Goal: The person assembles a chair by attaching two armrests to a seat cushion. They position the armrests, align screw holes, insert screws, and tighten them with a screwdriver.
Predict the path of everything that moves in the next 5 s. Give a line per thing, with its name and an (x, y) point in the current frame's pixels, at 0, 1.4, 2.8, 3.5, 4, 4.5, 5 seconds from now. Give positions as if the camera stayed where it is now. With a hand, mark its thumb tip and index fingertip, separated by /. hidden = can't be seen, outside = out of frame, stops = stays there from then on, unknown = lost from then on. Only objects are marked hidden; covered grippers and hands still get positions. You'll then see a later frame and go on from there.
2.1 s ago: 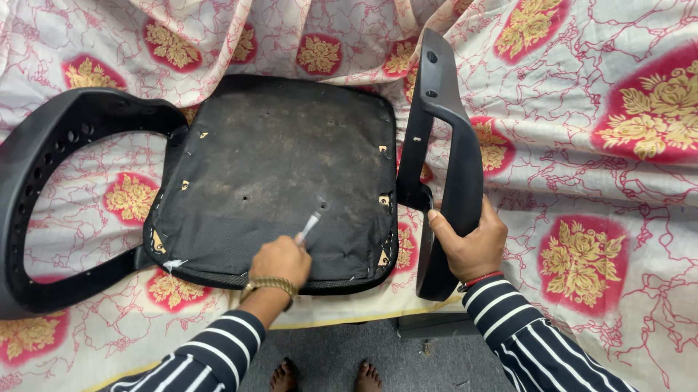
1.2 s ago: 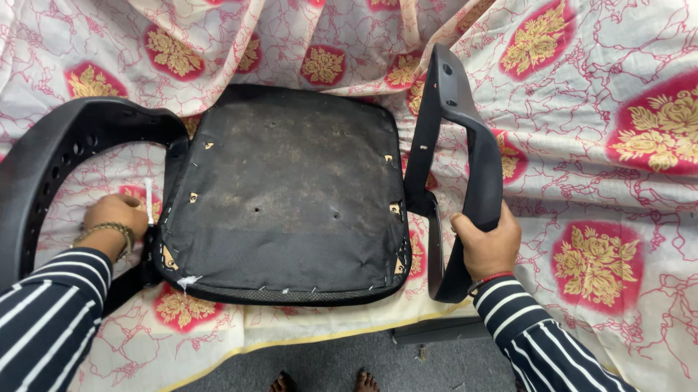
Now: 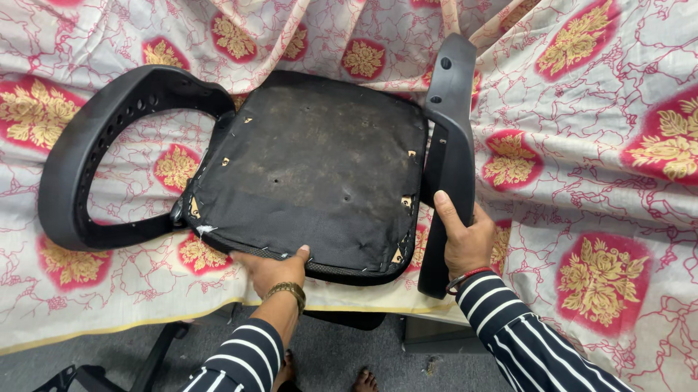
black seat cushion: (309, 174) (292, 143) (301, 148) (306, 141) (307, 147) (313, 155) (308, 164)
black plastic loop armrest: (449, 166) (410, 171) (435, 171) (427, 161) (424, 173) (431, 182) (450, 187)
black plastic loop armrest: (125, 158) (125, 158) (125, 158) (125, 158) (125, 158) (125, 158) (95, 172)
left hand: (308, 247)/(241, 258) (319, 144)/(338, 161) (328, 186)/(340, 201) (323, 189)/(339, 201) (329, 195)/(342, 210) (297, 208)/(308, 268) (78, 77)/(59, 58)
right hand: (440, 194)/(439, 196) (433, 243)/(432, 209) (440, 105)/(437, 112) (429, 105)/(417, 116) (412, 115)/(408, 126) (423, 121)/(414, 128) (437, 127)/(431, 115)

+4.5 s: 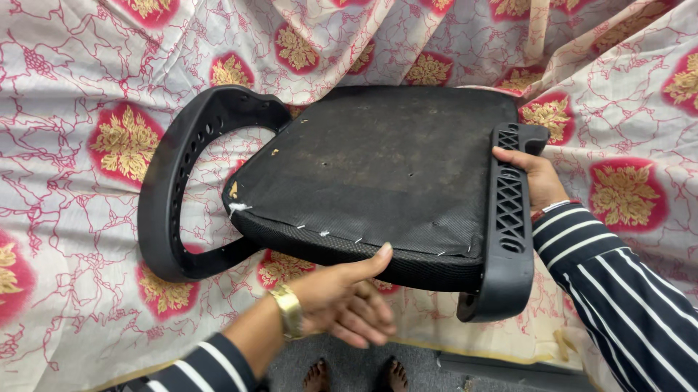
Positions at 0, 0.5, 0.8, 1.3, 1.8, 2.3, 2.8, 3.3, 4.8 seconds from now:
black seat cushion: (376, 183) (368, 188) (368, 184) (375, 185) (383, 197) (379, 202) (393, 205) (398, 209) (405, 209)
black plastic loop armrest: (508, 218) (530, 224) (530, 233) (529, 229) (523, 239) (513, 250) (540, 253) (551, 253) (564, 265)
black plastic loop armrest: (205, 183) (181, 189) (175, 195) (221, 96) (224, 141) (234, 140) (223, 95) hidden (239, 106)
left hand: (376, 243)/(381, 304) (181, 112)/(168, 96) (199, 115)/(196, 100) (195, 70)/(189, 41) (209, 100)/(203, 78) (249, 85)/(244, 93) outside/(235, 41) unknown
right hand: (501, 153)/(489, 159) (515, 159)/(508, 146) (517, 159)/(508, 154) (519, 164)/(512, 155) (516, 173)/(507, 170) (507, 181)/(495, 186) (529, 181)/(518, 188) (537, 181)/(524, 185) (552, 187)/(542, 191)

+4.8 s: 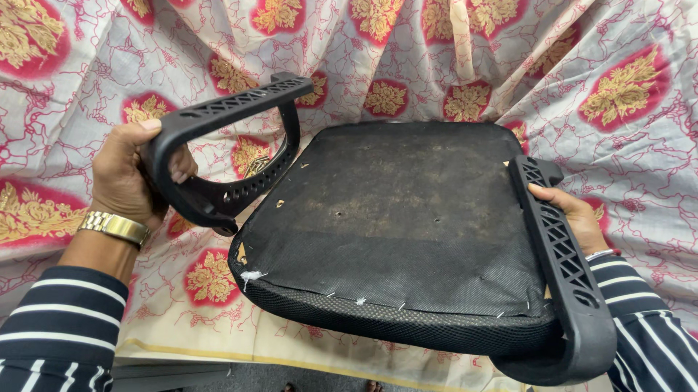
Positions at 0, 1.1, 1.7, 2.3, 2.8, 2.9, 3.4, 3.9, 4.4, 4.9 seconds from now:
black seat cushion: (398, 229) (390, 229) (379, 226) (396, 228) (387, 193) (383, 187) (389, 196) (391, 195) (389, 192) (386, 201)
black plastic loop armrest: (562, 267) (542, 272) (532, 269) (565, 271) (569, 258) (559, 254) (548, 239) (554, 237) (547, 234) (547, 239)
black plastic loop armrest: (224, 150) (278, 214) (274, 207) (264, 192) (231, 154) (236, 159) (261, 183) (255, 184) (252, 183) (252, 193)
left hand: (144, 120)/(170, 156) (275, 259)/(240, 263) (297, 213)/(272, 203) (283, 188)/(280, 204) (254, 116)/(261, 138) (259, 121)/(262, 143) (271, 144)/(271, 159) (265, 142)/(272, 162) (258, 140)/(256, 162) (259, 151)/(267, 175)
right hand: (539, 192)/(530, 197) (526, 203)/(517, 197) (513, 205)/(506, 192) (544, 200)/(532, 196) (551, 190)/(538, 189) (545, 185)/(533, 185) (533, 174)/(522, 179) (530, 175)/(520, 181) (522, 175)/(512, 184) (520, 174)/(509, 185)

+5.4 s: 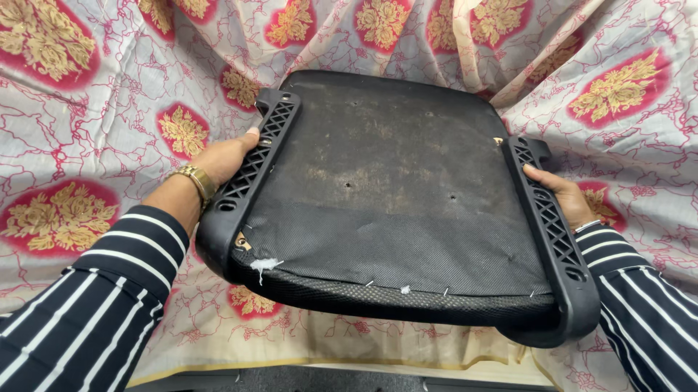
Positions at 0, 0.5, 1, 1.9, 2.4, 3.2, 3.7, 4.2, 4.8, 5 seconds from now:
black seat cushion: (387, 196) (388, 212) (390, 215) (363, 222) (361, 221) (334, 219) (293, 212) (290, 195) (284, 176) (285, 176)
black plastic loop armrest: (551, 237) (545, 253) (547, 264) (507, 274) (500, 276) (468, 255) stops
black plastic loop armrest: (249, 180) (260, 196) (266, 191) (244, 193) (248, 198) (241, 208) (236, 210) (211, 201) (215, 183) (216, 181)
left hand: (258, 133)/(261, 164) (286, 143)/(289, 171) (296, 141)/(295, 163) (272, 152)/(270, 178) (273, 151)/(271, 178) (286, 163)/(291, 179) (252, 168)/(269, 195) (237, 205)/(242, 211) (251, 210)/(264, 193) (255, 217)/(268, 201)
right hand: (530, 170)/(518, 179) (522, 191)/(512, 201) (517, 207)/(495, 212) (466, 235)/(465, 239) (467, 228)/(484, 227) (217, 325)/(200, 242) (223, 326)/(186, 250) (223, 308)/(193, 243) (219, 296)/(191, 234) (216, 294)/(192, 233)

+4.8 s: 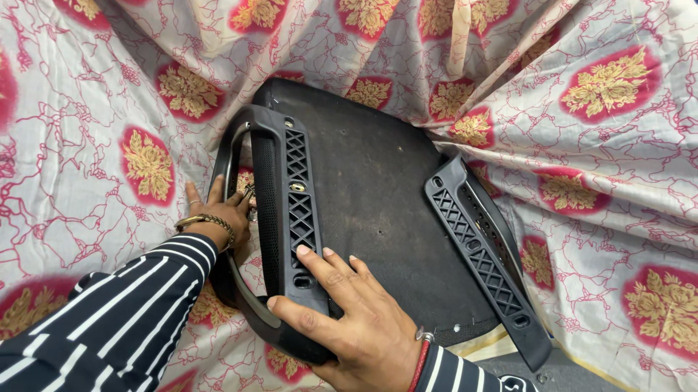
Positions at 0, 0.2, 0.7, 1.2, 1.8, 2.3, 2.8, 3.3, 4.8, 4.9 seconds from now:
black seat cushion: (365, 212) (365, 210) (373, 212) (370, 208) (367, 207) (370, 208) (367, 203) (364, 213) (409, 258) (405, 260)
black plastic loop armrest: (273, 226) (273, 224) (279, 228) (276, 226) (275, 223) (276, 218) (277, 218) (272, 228) (290, 267) (286, 262)
left hand: (241, 224)/(249, 201) (248, 232)/(254, 209) (250, 231)/(252, 217) (241, 213)/(242, 211) (254, 230)/(257, 219) (242, 200)/(243, 192) (252, 222)/(252, 216) (254, 194)/(252, 191) (297, 251)/(283, 250) (291, 246)/(289, 253)
right hand: (312, 366)/(274, 305) (309, 365)/(273, 302) (316, 364)/(275, 302) (300, 366)/(275, 306) (311, 365)/(273, 303) (306, 350)/(270, 294) (308, 347)/(272, 301) (299, 357)/(269, 306) (413, 303)/(406, 290) outside/(388, 322)

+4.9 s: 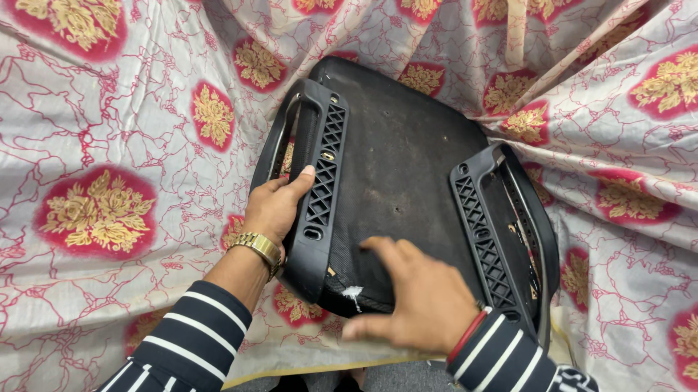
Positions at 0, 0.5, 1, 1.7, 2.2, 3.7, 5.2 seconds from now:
black plastic loop armrest: (305, 187) (306, 190) (308, 197) (308, 201) stops
small metal screw: hidden hidden hidden (359, 230) (319, 245) (319, 249) hidden
left hand: (309, 170)/(311, 185) (298, 173)/(279, 171) (310, 178)/(291, 175) (323, 191)/(306, 181) (326, 193)/(307, 181) stops
right hand: (364, 303)/(377, 249) (369, 306)/(351, 235) (365, 302)/(346, 232) (373, 227)/(373, 220) (324, 243)/(333, 236) (321, 262)/(323, 241) (314, 261)/(324, 245)

